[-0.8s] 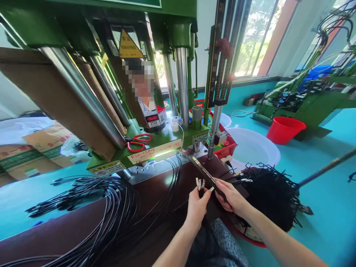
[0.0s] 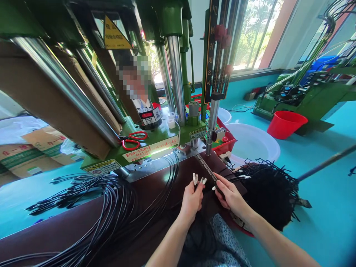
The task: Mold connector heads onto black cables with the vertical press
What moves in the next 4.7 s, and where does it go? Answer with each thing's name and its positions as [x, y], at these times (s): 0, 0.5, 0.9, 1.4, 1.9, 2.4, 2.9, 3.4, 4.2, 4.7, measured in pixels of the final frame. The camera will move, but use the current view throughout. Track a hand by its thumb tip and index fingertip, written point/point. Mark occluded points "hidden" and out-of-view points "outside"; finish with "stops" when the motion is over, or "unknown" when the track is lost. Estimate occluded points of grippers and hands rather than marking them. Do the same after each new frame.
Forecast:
slotted metal jig bar: [209, 171] [204, 172] [205, 172] [204, 171] [200, 174] [204, 172] [199, 173] [202, 172] [198, 178] [198, 174]
bunch of black cables with metal plugs: [199, 191] [199, 190] [200, 191] [200, 191] [198, 194] [199, 193] [196, 193] [195, 194] [193, 198] [188, 196]
left hand: [204, 180]/[202, 186] [207, 180]/[205, 189] [203, 176]/[200, 184] [202, 176]/[200, 185] [201, 177]/[198, 186] [192, 173]/[191, 181] [199, 175]/[195, 182] [184, 170]/[189, 178] [191, 174]/[190, 187] [148, 179]/[161, 189]
right hand: [215, 181]/[210, 173] [212, 183]/[207, 175] [215, 182]/[209, 175] [215, 183]/[208, 175] [211, 188]/[206, 177] [216, 183]/[209, 175] [213, 186]/[206, 177] [215, 183]/[209, 176] [212, 187]/[205, 180] [215, 185]/[207, 178]

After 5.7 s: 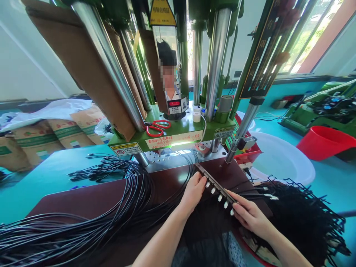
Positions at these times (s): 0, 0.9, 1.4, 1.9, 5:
slotted metal jig bar: [216, 185] [194, 180] [198, 180] stops
bunch of black cables with metal plugs: [210, 208] [196, 199] [201, 192] stops
bunch of black cables with molded heads: [187, 178] [187, 178] [187, 178] [186, 163] hidden
left hand: [207, 175]/[205, 183] [181, 168]/[182, 169] [184, 172]/[186, 176] [184, 172]/[185, 177] unknown
right hand: [233, 203]/[223, 191] [210, 176]/[205, 176] unknown

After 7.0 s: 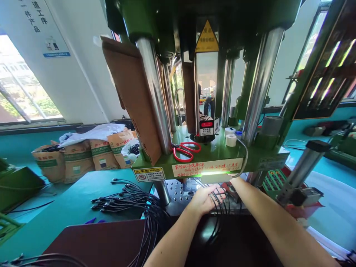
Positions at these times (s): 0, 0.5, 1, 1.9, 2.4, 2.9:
left hand: [216, 185]/[219, 186] [200, 181]/[195, 178] [192, 181]/[193, 178] [207, 179]/[203, 177] [202, 180]/[203, 179] [205, 179]/[204, 177]

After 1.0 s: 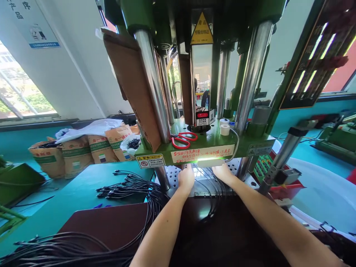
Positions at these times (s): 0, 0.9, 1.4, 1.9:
left hand: [190, 170]/[191, 167] [204, 167]/[201, 166] stops
right hand: [211, 166]/[211, 165] [206, 165]/[205, 163] [204, 165]/[202, 167] [205, 167]/[204, 167]

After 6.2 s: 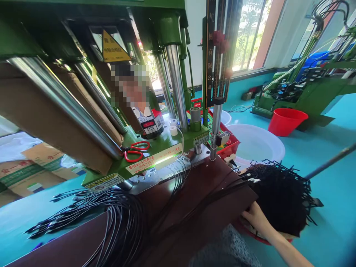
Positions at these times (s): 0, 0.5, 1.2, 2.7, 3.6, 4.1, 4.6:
slotted metal jig bar: hidden hidden hidden [203, 177] [210, 176] [213, 177] [209, 177]
bunch of black cables with metal plugs: [218, 194] [219, 194] [227, 203] [191, 202] [203, 198] [209, 197] [208, 196]
right hand: [238, 208]/[238, 196] [245, 182]/[236, 181] [220, 206]/[212, 217] [221, 185]/[216, 184] [220, 187]/[213, 188] [221, 184]/[213, 176] [218, 187]/[211, 179]

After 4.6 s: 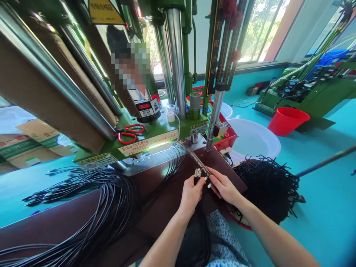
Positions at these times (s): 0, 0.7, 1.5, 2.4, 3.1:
bunch of black cables with metal plugs: [199, 183] [198, 186] [196, 189] [195, 192] [195, 196]
left hand: [205, 175]/[202, 181] [205, 174]/[200, 181] [198, 171]/[194, 176] [188, 168]/[187, 174] [185, 168]/[187, 175]

